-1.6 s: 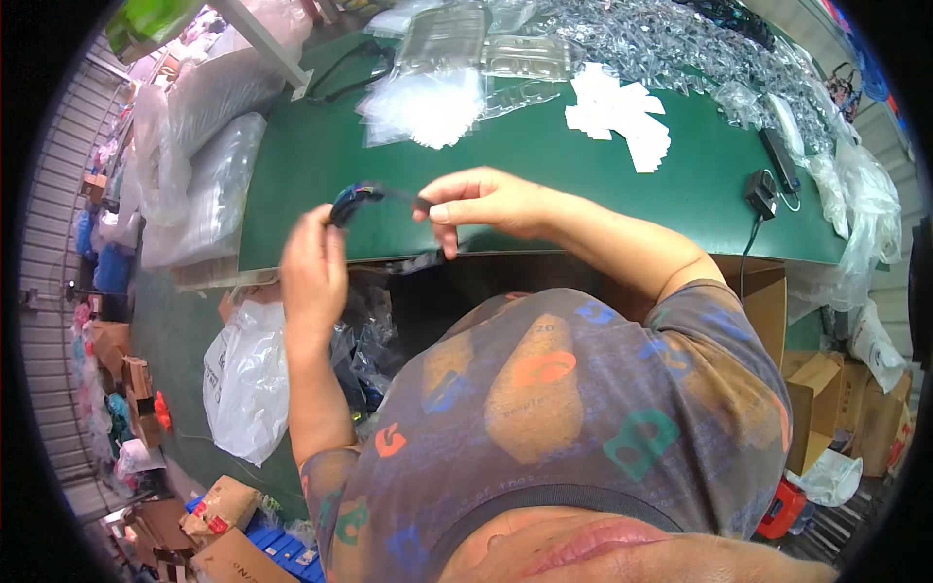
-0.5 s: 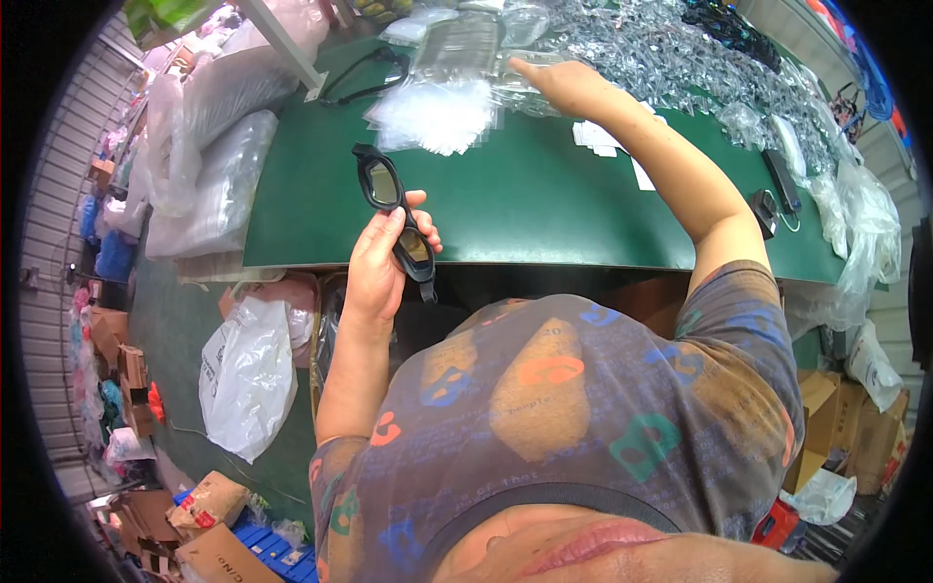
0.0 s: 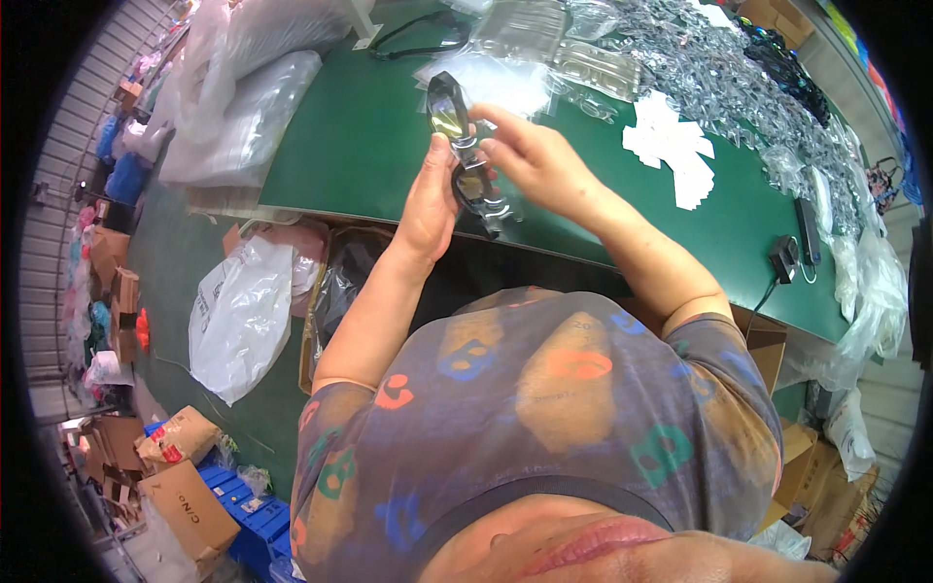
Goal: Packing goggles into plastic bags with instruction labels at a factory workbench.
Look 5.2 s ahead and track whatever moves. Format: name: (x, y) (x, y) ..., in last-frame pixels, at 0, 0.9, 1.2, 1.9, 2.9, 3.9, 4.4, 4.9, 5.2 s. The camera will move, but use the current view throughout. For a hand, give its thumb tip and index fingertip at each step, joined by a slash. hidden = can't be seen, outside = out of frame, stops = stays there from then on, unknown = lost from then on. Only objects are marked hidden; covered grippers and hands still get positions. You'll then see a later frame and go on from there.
black swimming goggles: (462, 150) (452, 194) (491, 203) (526, 195) (518, 196) (514, 192) (451, 165) (478, 163) (479, 171)
clear plastic goggle insert: (478, 168) (466, 191) (506, 196) (536, 182) (521, 183) hidden hidden hidden hidden
small clear accessory packet: hidden hidden hidden (522, 202) (521, 200) hidden hidden (497, 192) (500, 193)
white instruction label: hidden hidden hidden hidden (693, 149) (514, 188) (439, 152) (473, 168) (474, 178)
left hand: (439, 136)/(477, 134) (457, 193)/(463, 189) (495, 200)/(508, 194) (519, 195)/(542, 193) (519, 203)/(534, 188) (515, 194)/(530, 187) (444, 170)/(466, 145) (476, 188)/(488, 169) (479, 191)/(499, 180)
right hand: (487, 148)/(473, 112) (604, 113)/(601, 103) (681, 114)/(678, 106) (555, 240)/(540, 220) (707, 143)/(706, 143) (519, 173)/(529, 171) (510, 188)/(488, 190) (480, 104)/(486, 81) (481, 113)/(480, 76)

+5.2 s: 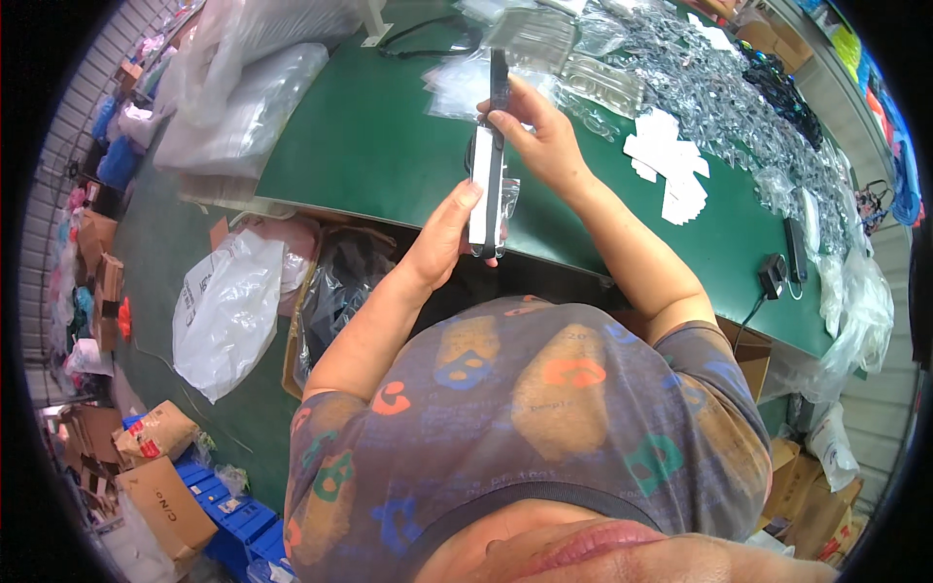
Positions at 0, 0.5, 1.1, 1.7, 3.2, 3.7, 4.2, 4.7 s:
black swimming goggles: (488, 175) (471, 236) (459, 227) (496, 129) (509, 135) (502, 153) (508, 143) (491, 190)
white instruction label: (483, 182) (460, 230) hidden hidden hidden hidden hidden hidden
clear zip bag: hidden hidden hidden hidden (463, 188) (468, 201) (492, 196) (487, 214)
left hand: (487, 195)/(506, 185) (469, 199)/(509, 224) (441, 188)/(483, 218) (479, 138)/(475, 119) (422, 198)/(429, 184) (454, 172)/(451, 167) (484, 181)/(480, 179) (478, 185)/(468, 181)
right hand: (494, 119)/(496, 81) (523, 197)/(492, 198) (496, 232)/(479, 207) (498, 157)/(486, 151) (497, 156)/(486, 150) (482, 179)/(474, 169) (492, 175)/(493, 147) (497, 193)/(490, 167)

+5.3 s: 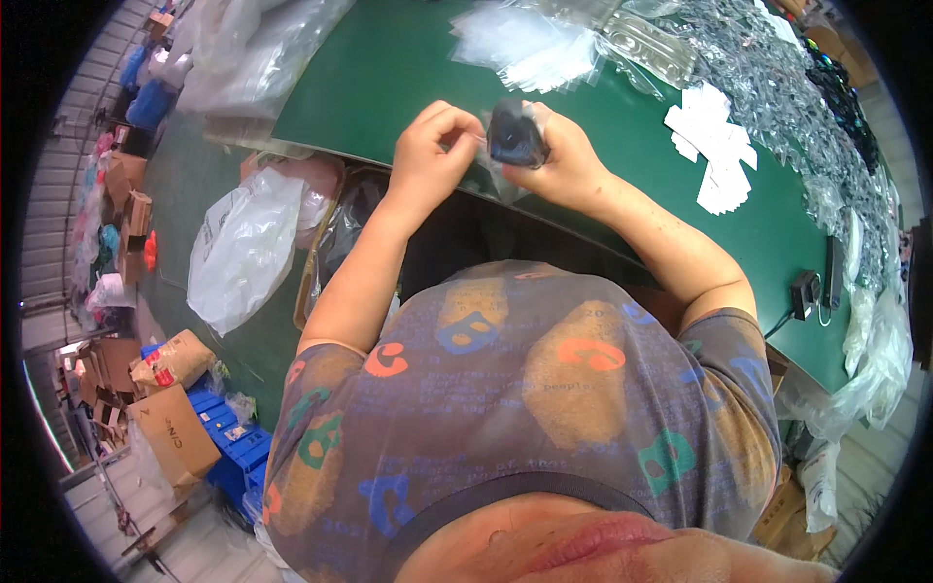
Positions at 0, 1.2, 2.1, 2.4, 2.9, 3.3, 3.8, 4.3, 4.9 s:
black swimming goggles: (516, 136) (479, 123) (487, 101) (521, 118) (502, 122) (475, 115) (473, 109) (475, 94) (487, 94)
clear zip bag: (503, 168) (479, 103) (458, 77) (455, 58) (446, 70) (438, 92) (437, 87) (450, 71) (473, 85)
left hand: (472, 137)/(476, 127) (440, 96)/(436, 91) (477, 131)/(476, 126) (488, 133)/(486, 125) (483, 140)/(466, 116) (450, 93)/(462, 89) (447, 85)/(469, 91) (460, 112)/(462, 104) (487, 127)/(488, 121)
right hand: (503, 170)/(499, 125) (495, 158)/(508, 128) (501, 132)/(503, 97) (526, 94)/(500, 127) (500, 121)/(482, 122) (501, 136)/(480, 119) (498, 137)/(487, 95) (502, 118)/(490, 92) (515, 104)/(512, 100)

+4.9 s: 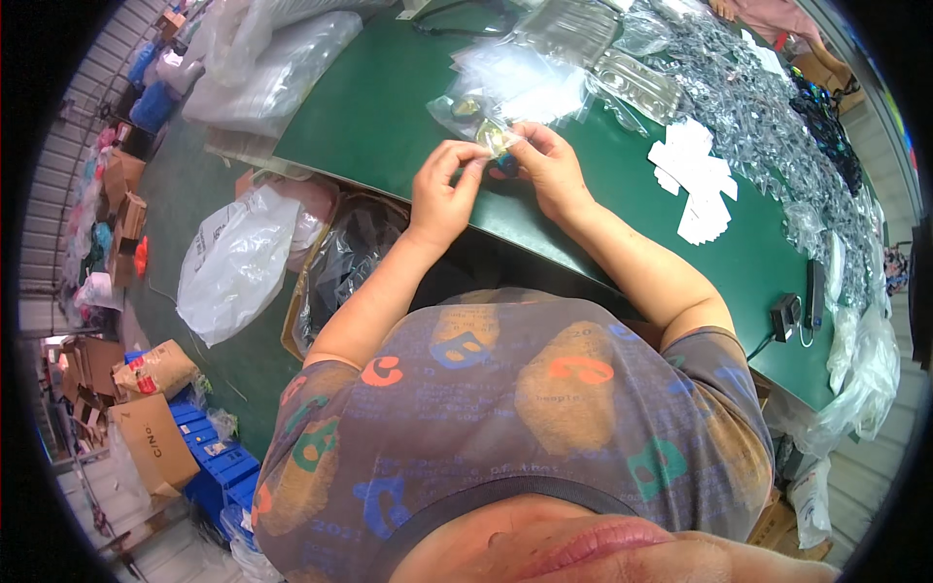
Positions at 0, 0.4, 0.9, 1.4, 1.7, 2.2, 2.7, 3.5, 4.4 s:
black swimming goggles: (483, 128) (483, 127) (479, 141) (485, 196) (489, 182) (488, 185) (488, 202) (499, 242) (445, 265)
clear zip bag: (469, 120) (475, 123) (480, 146) (482, 202) (485, 188) (486, 192) (484, 203) (502, 256) (441, 261)
left hand: (481, 160)/(482, 154) (502, 178)/(485, 168) (461, 175)/(446, 182) (428, 193)/(415, 187) (461, 226)/(434, 197) (467, 217)/(466, 207) (469, 222)/(462, 206) (474, 228)/(471, 223) (423, 225)/(422, 224)
right hand: (508, 139)/(505, 135) (508, 138)/(505, 140) (510, 157)/(498, 136) (476, 230)/(457, 173) (481, 215)/(470, 158) (484, 217)/(475, 148) (482, 251)/(472, 168) (468, 257)/(472, 214) (459, 296)/(435, 247)

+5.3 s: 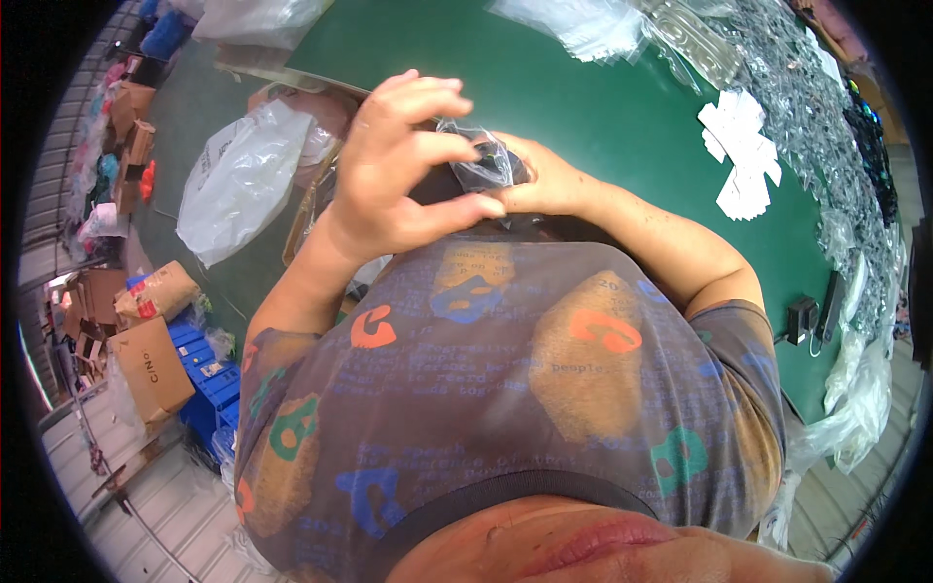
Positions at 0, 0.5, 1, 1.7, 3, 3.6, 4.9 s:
black swimming goggles: (493, 166) (492, 178) (496, 188) (513, 192) (498, 160) (501, 186) (487, 192)
clear zip bag: (488, 165) (486, 179) (488, 192) (515, 198) (490, 154) (496, 170) (482, 173)
left hand: (490, 198)/(469, 148) (463, 199)/(460, 158) (455, 168)/(460, 142) (480, 203)/(486, 191) (479, 165)/(472, 88) (495, 177)/(510, 130) (473, 147)/(482, 128)
right hand: (485, 202)/(462, 164) (483, 209)/(468, 178) (489, 223)/(466, 191) (504, 237)/(476, 203) (478, 187)/(464, 130) (487, 217)/(460, 151) (518, 123)/(507, 127)

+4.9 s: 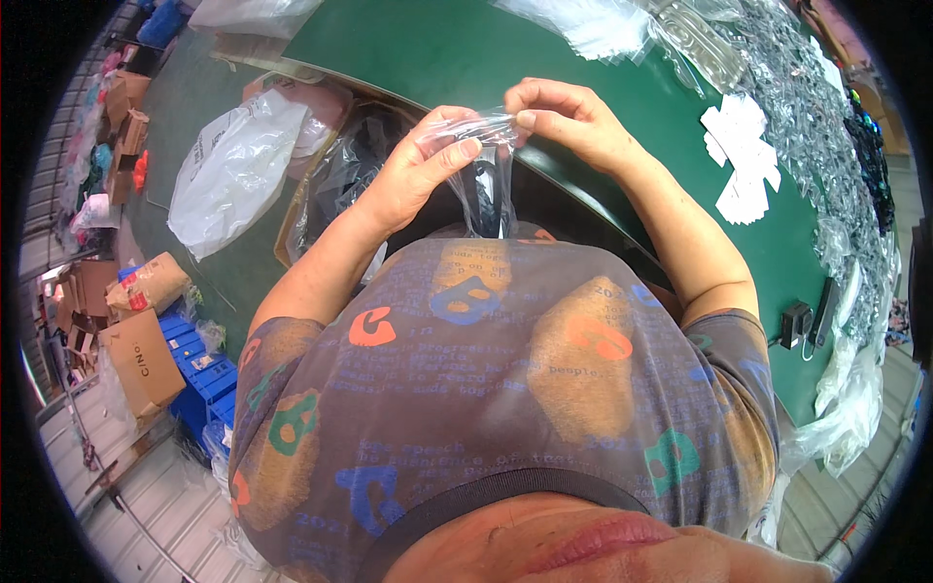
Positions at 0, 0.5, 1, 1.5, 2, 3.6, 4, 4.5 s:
left hand: (476, 143)/(485, 124) (486, 148)/(489, 121) (491, 148)/(493, 121) (489, 143)/(494, 131) (491, 142)/(497, 128) (436, 145)/(435, 132) (438, 145)/(436, 137) (446, 145)/(443, 136)
right hand: (522, 121)/(510, 124) (521, 125)/(511, 128) (513, 134)/(505, 132) (510, 129)/(500, 130) (513, 125)/(506, 128) (506, 139)/(504, 133) stops

